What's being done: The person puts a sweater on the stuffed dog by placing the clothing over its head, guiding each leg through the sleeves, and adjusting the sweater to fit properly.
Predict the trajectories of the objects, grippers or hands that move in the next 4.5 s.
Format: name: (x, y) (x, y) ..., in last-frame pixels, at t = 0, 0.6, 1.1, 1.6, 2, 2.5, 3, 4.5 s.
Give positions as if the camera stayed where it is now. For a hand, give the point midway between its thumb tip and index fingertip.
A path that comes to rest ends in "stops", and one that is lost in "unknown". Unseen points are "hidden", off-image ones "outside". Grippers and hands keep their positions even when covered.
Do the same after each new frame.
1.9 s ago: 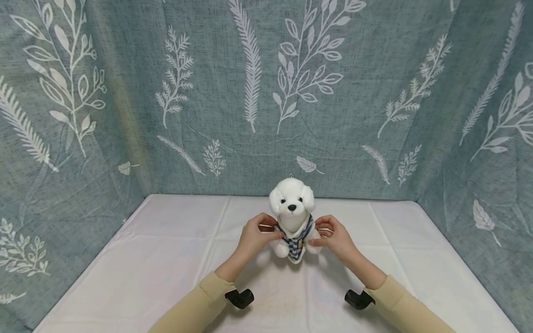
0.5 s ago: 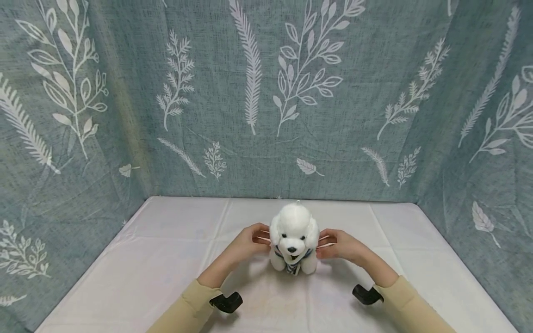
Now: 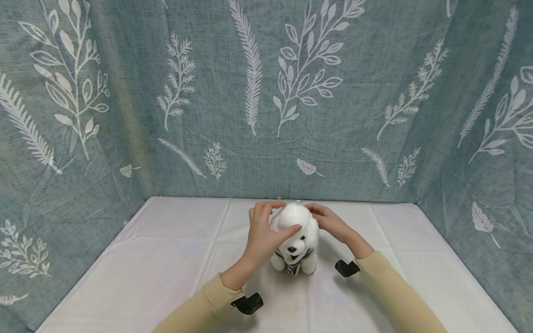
white plush dog in striped sweater: (295, 240) (292, 238) (283, 231) (280, 229) stops
left hand: (282, 214) (278, 210) (257, 200) (252, 197) (262, 201) stops
right hand: (292, 209) (293, 210) (296, 221) (293, 227) (283, 242) (282, 241) (293, 246) (286, 217)

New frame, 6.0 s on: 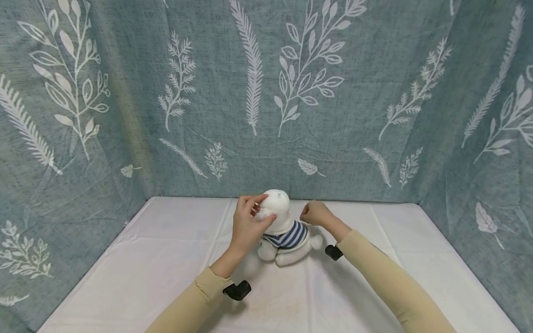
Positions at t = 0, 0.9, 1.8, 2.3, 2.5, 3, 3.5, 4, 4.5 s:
left hand: (262, 204) (262, 204) (249, 191) (253, 192) (253, 193) (254, 199) (256, 205) (261, 210) (266, 213)
right hand: (290, 218) (282, 222) (284, 215) (270, 216) (268, 215) (272, 213) (283, 213) (291, 210) (295, 207)

